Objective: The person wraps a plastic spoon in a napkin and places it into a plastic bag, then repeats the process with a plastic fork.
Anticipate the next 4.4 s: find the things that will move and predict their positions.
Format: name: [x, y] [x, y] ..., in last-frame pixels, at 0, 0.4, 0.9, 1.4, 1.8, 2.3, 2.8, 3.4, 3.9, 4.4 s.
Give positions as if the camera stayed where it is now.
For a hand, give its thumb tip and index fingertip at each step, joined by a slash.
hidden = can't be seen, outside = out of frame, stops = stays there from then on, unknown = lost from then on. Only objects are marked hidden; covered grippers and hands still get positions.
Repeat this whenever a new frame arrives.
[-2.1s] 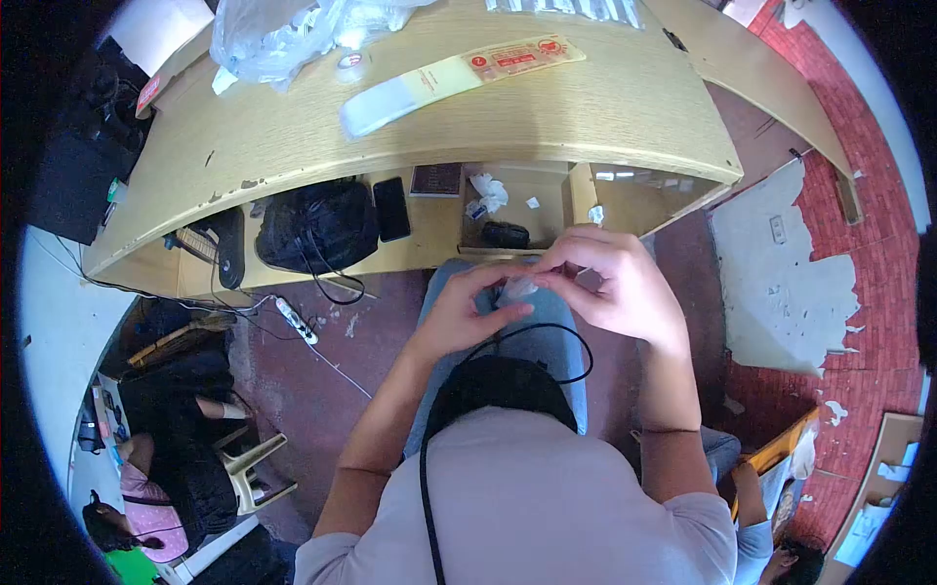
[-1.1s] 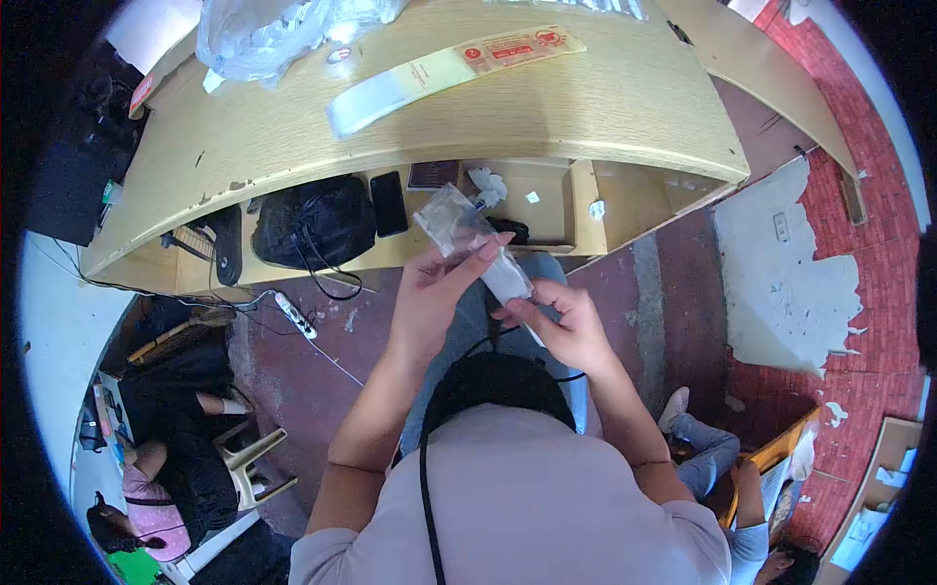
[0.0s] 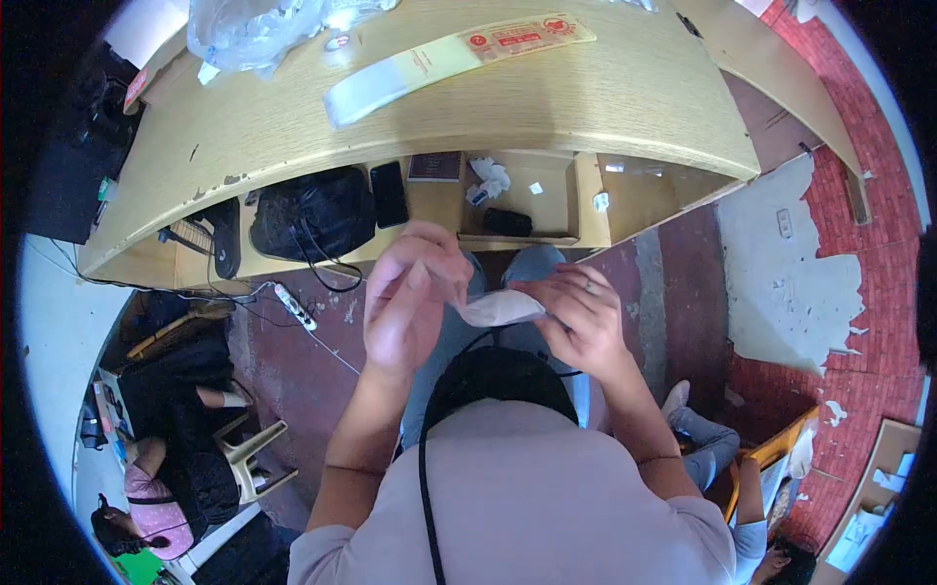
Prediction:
clear plastic sleeve with napkin-wrapped cutlery: [490, 307] [491, 329] [488, 325] [519, 301] [537, 277] [564, 243] [509, 201] [509, 218] [482, 206] [483, 221]
left hand: [417, 276]/[446, 262] [485, 372]/[498, 291] [489, 364]/[491, 327] [479, 333]/[501, 311] [506, 303]/[523, 225] [536, 295]/[552, 243] [531, 273]/[507, 212] [510, 270]/[505, 229] [486, 245]/[481, 218] [484, 259]/[478, 230]
right hand: [538, 314]/[527, 288] [547, 311]/[542, 282] [542, 309]/[537, 280] [557, 289]/[549, 265] [567, 280]/[549, 259] [560, 271]/[547, 240] [536, 260]/[544, 246] [538, 256]/[551, 249] [541, 305]/[561, 288] [541, 314]/[555, 307]

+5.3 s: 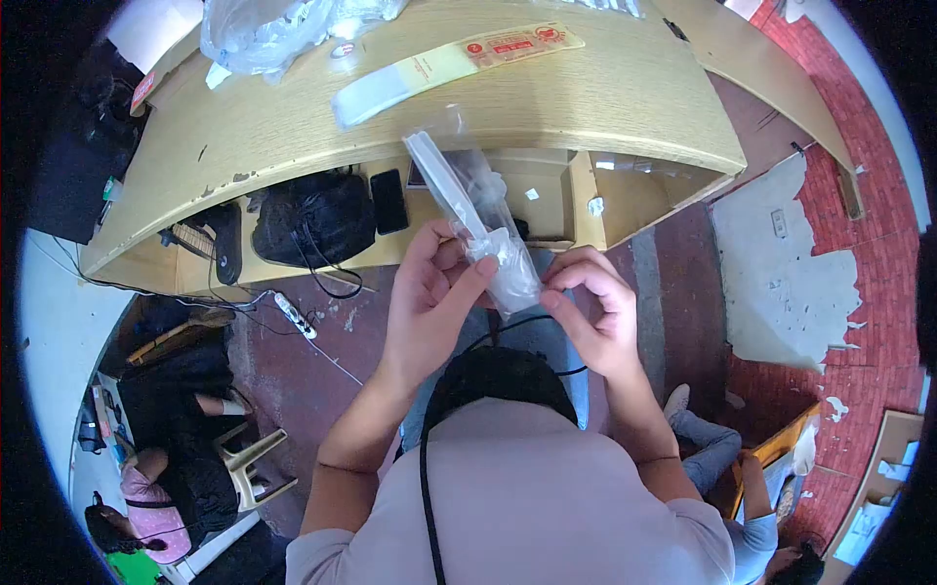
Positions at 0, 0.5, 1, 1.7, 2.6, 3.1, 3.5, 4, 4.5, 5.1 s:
clear plastic sleeve with napkin-wrapped cutlery: [477, 219] [471, 220] [468, 223] [463, 228] [507, 245] [534, 266] [537, 257] [530, 268] [501, 270] [493, 272]
left hand: [489, 264]/[476, 229] [494, 264]/[471, 228] [483, 259]/[467, 228] [487, 276]/[464, 240] [510, 297]/[501, 256] [518, 308]/[516, 266] [509, 305]/[511, 283] [495, 301]/[499, 286] [465, 300]/[472, 292] [458, 302]/[463, 295]
right hand: [538, 310]/[548, 292] [514, 326]/[511, 303] [517, 317]/[508, 305] [521, 317]/[525, 297] [543, 294]/[548, 281] [544, 287]/[549, 277] [543, 281]/[549, 274] [533, 292]/[534, 283] [618, 185]/[604, 174] [615, 176]/[611, 177]

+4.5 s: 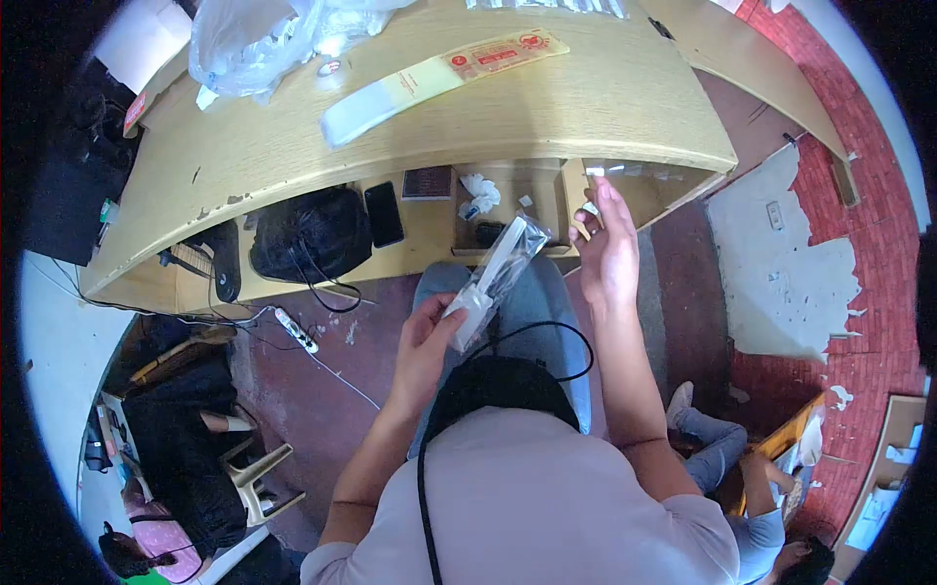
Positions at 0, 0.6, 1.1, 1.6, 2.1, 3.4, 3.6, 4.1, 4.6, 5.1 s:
clear plastic sleeve with napkin-wrapped cutlery: [495, 281] [488, 283] [487, 282] [491, 279] [509, 259] [513, 253] [517, 255] [511, 249] stops
small piece of clear tape: [596, 173] [596, 173] [602, 166] [631, 170] [534, 263] [535, 252] [547, 253] [532, 265] [523, 263] [523, 260]
left hand: [460, 312]/[467, 304] [454, 315]/[459, 307] [453, 314]/[459, 305] [458, 313]/[463, 303] [478, 305]/[479, 286] [494, 293]/[492, 269] [492, 291]/[491, 268] [493, 288]/[489, 259] stops
right hand: [607, 191]/[593, 180] [604, 182]/[600, 183] [613, 175]/[612, 181] [641, 199]/[638, 202] [524, 312]/[549, 276] [524, 281]/[564, 235] [562, 275]/[574, 260] [526, 283]/[534, 275] [522, 277]/[529, 271] [524, 272]/[534, 267]

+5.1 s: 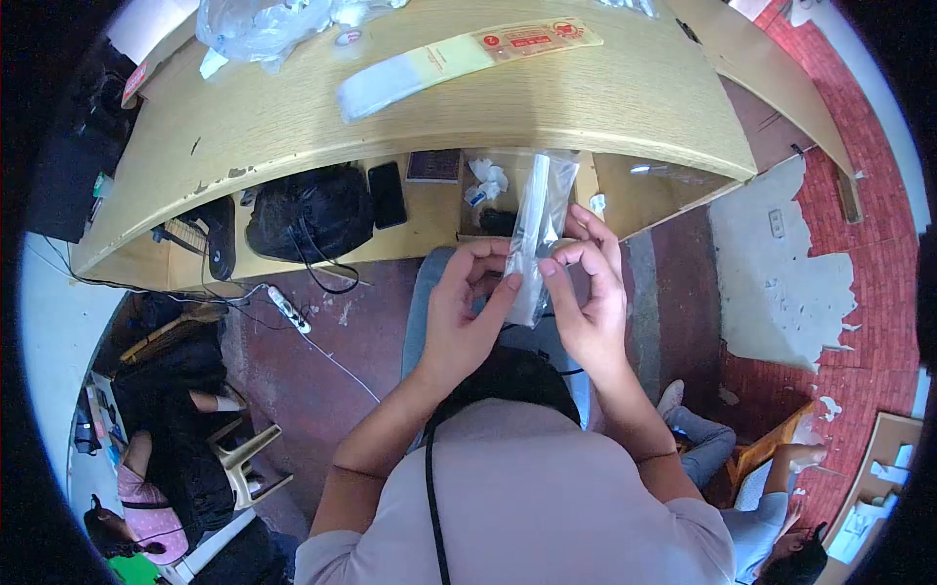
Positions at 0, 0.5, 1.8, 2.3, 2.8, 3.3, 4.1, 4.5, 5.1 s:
clear plastic sleeve with napkin-wrapped cutlery: [537, 237] [535, 238] [536, 239] [541, 241] [543, 248] [541, 246] [530, 249] [529, 259] [536, 248]
left hand: [516, 279]/[508, 248] [517, 283]/[513, 247] [521, 289]/[514, 249] [522, 289]/[514, 244] [525, 299]/[501, 242] [515, 286]/[500, 255] [500, 270]/[501, 268] [494, 267]/[506, 269] [502, 278]/[498, 261]
right hand: [547, 266]/[558, 261] [541, 268]/[563, 264] [556, 266]/[562, 264] [547, 280]/[548, 252] [527, 278]/[530, 262] [526, 278]/[528, 260] [543, 269]/[536, 256] [548, 267]/[537, 259] [551, 265]/[542, 257]

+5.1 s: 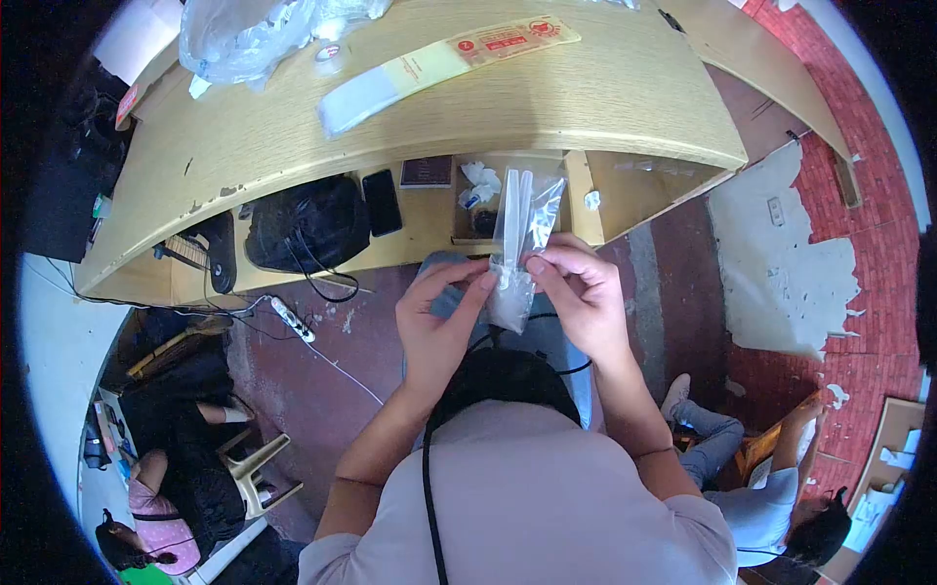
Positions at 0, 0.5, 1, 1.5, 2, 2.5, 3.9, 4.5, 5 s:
clear plastic sleeve with napkin-wrapped cutlery: [520, 250] [512, 250] [509, 253] [515, 251] [545, 284] [484, 300] [482, 265] [472, 260] [470, 262]
left hand: [487, 282]/[483, 265] [484, 271]/[483, 251] [510, 298]/[508, 270] [511, 299]/[494, 262] [495, 289]/[475, 229] [459, 258]/[479, 255] [471, 263]/[455, 229] [465, 253]/[418, 213] [432, 241]/[440, 221]
right hand: [535, 267]/[526, 259] [528, 268]/[518, 258] [535, 283]/[528, 262] [527, 283]/[524, 265] [544, 303]/[544, 292] [537, 335]/[522, 316] [522, 319]/[518, 301] [518, 316]/[509, 295] [525, 315]/[517, 296]

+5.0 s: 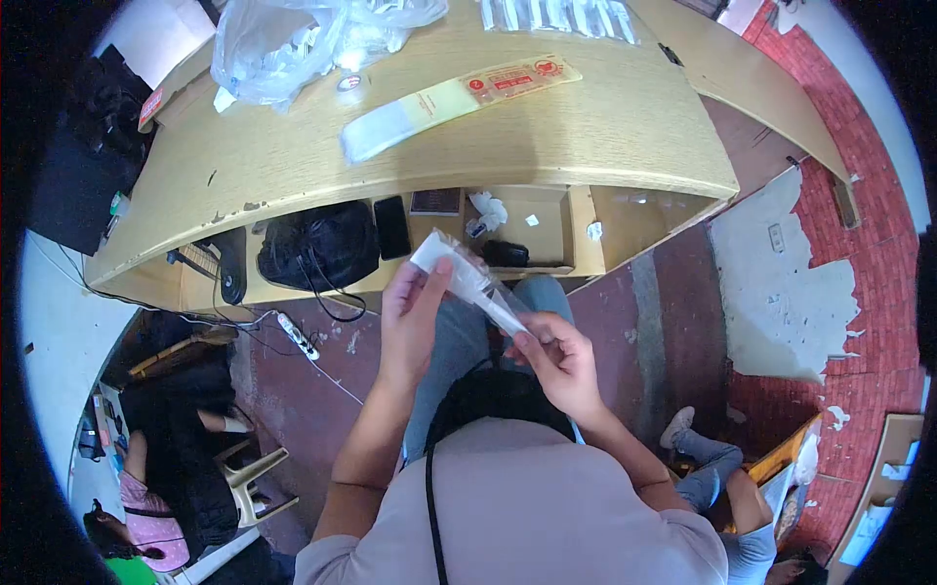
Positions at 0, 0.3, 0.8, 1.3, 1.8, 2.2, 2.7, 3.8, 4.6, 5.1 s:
clear plastic sleeve with napkin-wrapped cutlery: [474, 287] [496, 287] outside [623, 17] stops
left hand: [441, 266]/[448, 248] [455, 270]/[458, 250] [455, 323]/[454, 311] [457, 349]/[452, 342] [456, 348]/[452, 342] [457, 348]/[453, 343] [455, 347]/[451, 342] [202, 97]/[195, 100] [219, 93]/[206, 102] [222, 93]/[204, 109]
right hand: [524, 337]/[517, 319] [555, 339]/[545, 323] [675, 7]/[669, 10] [629, 23]/[639, 37] [626, 29]/[633, 37] [630, 33]/[639, 39] [668, 3]/[666, 5] [553, 318]/[531, 326] stops

